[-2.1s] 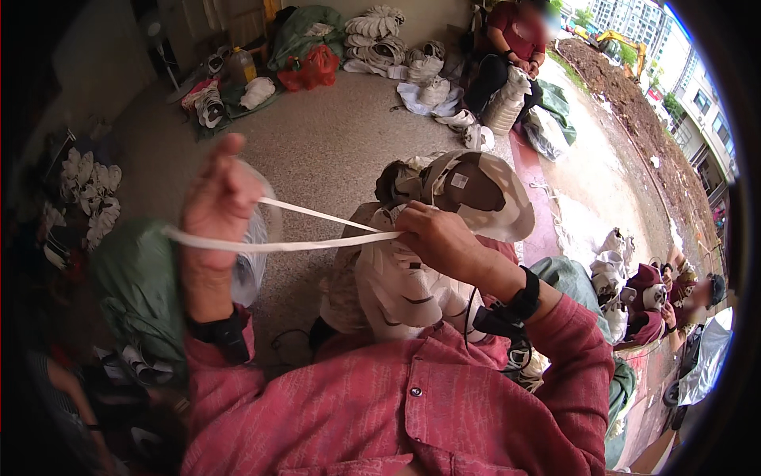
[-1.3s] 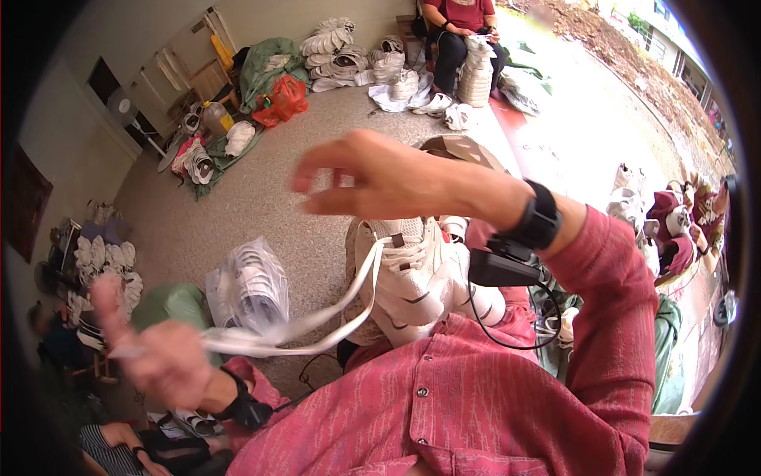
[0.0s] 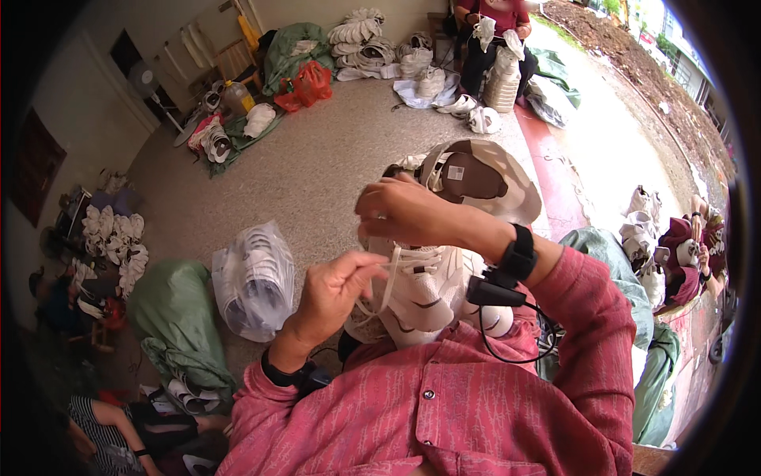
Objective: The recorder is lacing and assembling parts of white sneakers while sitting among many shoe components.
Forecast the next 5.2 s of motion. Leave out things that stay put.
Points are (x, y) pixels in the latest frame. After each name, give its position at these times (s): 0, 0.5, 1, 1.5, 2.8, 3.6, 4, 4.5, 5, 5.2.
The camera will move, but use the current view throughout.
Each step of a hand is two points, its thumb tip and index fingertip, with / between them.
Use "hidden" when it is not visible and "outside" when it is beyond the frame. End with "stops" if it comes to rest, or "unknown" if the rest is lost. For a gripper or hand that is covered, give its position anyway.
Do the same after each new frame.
white shoelace: (383, 297) (389, 276) (392, 280) (393, 280) (390, 281) (390, 274) (429, 232) (471, 229) (458, 239) (447, 237)
left hand: (375, 272)/(384, 257) (396, 242)/(396, 237) (397, 246)/(396, 242) (403, 249)/(403, 247) (401, 252)/(400, 237) (403, 251)/(409, 205) (402, 221)/(409, 212) (408, 213)/(408, 200) (397, 244)/(395, 241) (399, 246)/(397, 241)
right hand: (368, 227)/(369, 215) (414, 225)/(413, 206) (425, 241)/(417, 226) (429, 249)/(416, 229) (429, 246)/(409, 225) (435, 246)/(438, 229) (506, 181)/(498, 178) (609, 197)/(609, 199) (508, 218)/(508, 202) (466, 243)/(463, 230)

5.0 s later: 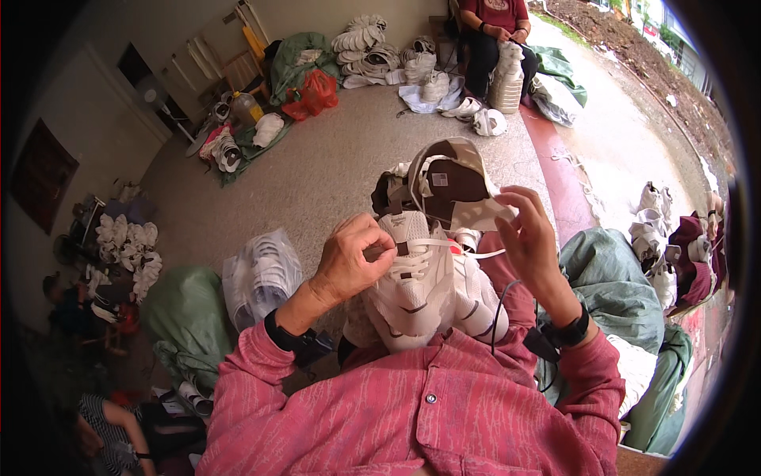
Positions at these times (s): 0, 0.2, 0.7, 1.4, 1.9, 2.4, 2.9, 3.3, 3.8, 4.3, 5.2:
white shoelace: (446, 244) (432, 242) (413, 249) (431, 239) (478, 225) (506, 246) (455, 268) (439, 259) (443, 264) (416, 231) (409, 233)
left hand: (386, 250)/(384, 247) (388, 252)/(386, 247) (391, 250)/(390, 244) (384, 258)/(383, 251) (425, 228)/(427, 220) (422, 237)/(425, 231) (426, 243)/(426, 237) (423, 246)/(426, 240) (422, 247)/(424, 241) (371, 196)/(366, 195) (404, 233)/(398, 219)
right hand: (498, 221)/(497, 205) (451, 248)/(448, 235) (421, 246)/(426, 239) (476, 246)/(472, 238) (554, 212)/(554, 192) (617, 239)/(616, 233) (469, 245)/(462, 242) (445, 244)/(442, 247) (437, 244)/(434, 229) (430, 233)/(425, 234) (438, 248)/(439, 240)

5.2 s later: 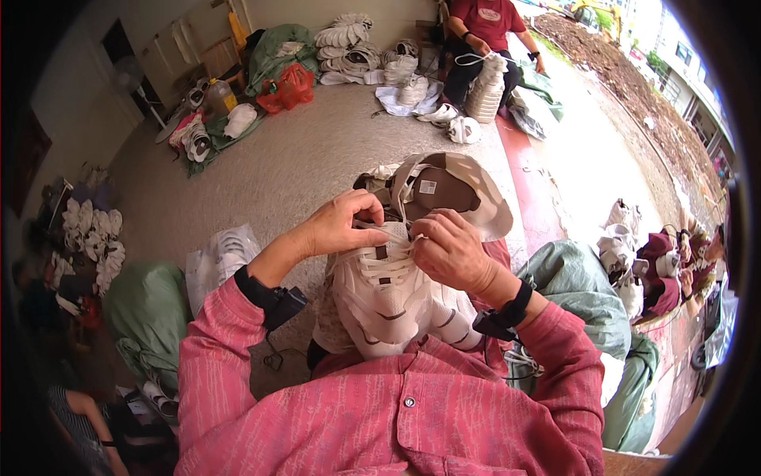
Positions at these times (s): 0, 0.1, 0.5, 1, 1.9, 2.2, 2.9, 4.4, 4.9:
white shoelace: (390, 238) (392, 239) (371, 220) (353, 257) (277, 266) (306, 271) (362, 266) (346, 283) (371, 233)
left hand: (384, 237)/(377, 223) (386, 239)/(378, 226) (371, 199)/(356, 189) (320, 272)/(341, 278) (177, 260)/(186, 246) (199, 263)/(213, 241) (358, 251)/(351, 266) (363, 265)/(361, 250) (375, 263)/(370, 256)
right hand: (419, 254)/(421, 246) (420, 259)/(417, 246) (407, 256)/(398, 223) (409, 236)/(402, 223) (662, 275)/(647, 277) (451, 261)/(443, 245) (382, 257)/(379, 255) (376, 248)/(367, 242) (413, 170)/(402, 178)

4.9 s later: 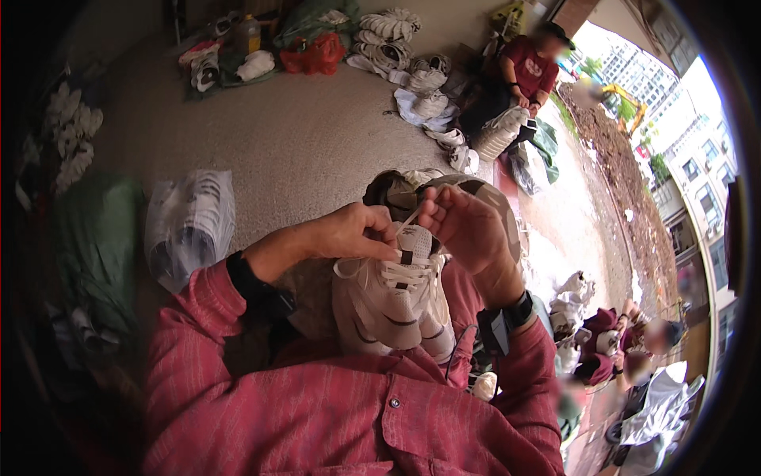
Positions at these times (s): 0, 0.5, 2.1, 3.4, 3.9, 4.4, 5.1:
white shoelace: (398, 232) (439, 225) (414, 241) (405, 232) (399, 239) (400, 240) (421, 240)
left hand: (391, 263)/(384, 254) (373, 261)/(373, 264) (429, 217)/(431, 230) (413, 240)/(425, 232) (415, 221)/(421, 232) (408, 212)/(413, 231) (431, 223)/(437, 233)
right hand: (460, 190)/(451, 194) (546, 199)/(538, 192) (439, 261)/(434, 257) (430, 280)/(432, 264) (422, 281)/(423, 273) (422, 274)/(431, 268) (446, 228)/(435, 249)

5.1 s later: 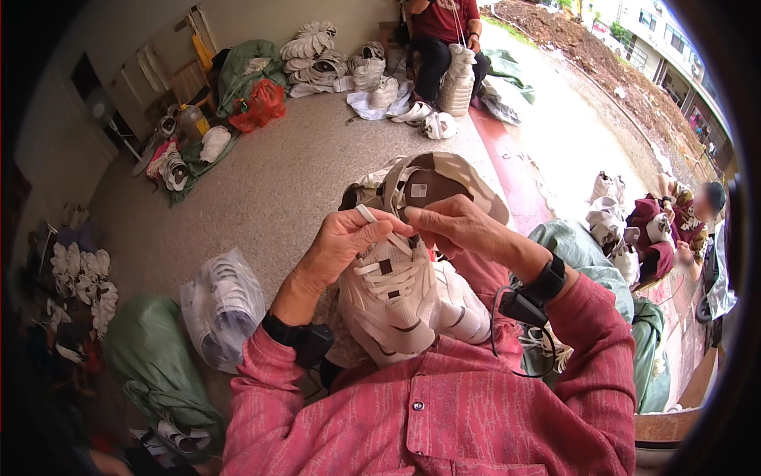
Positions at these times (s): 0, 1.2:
white shoelace: (395, 240) (378, 239)
white sneaker upper with brown tabs: (392, 294) (398, 310)
left hand: (391, 222)/(404, 227) (395, 191)/(414, 202)
right hand: (413, 217)/(418, 239) (365, 301)/(354, 304)

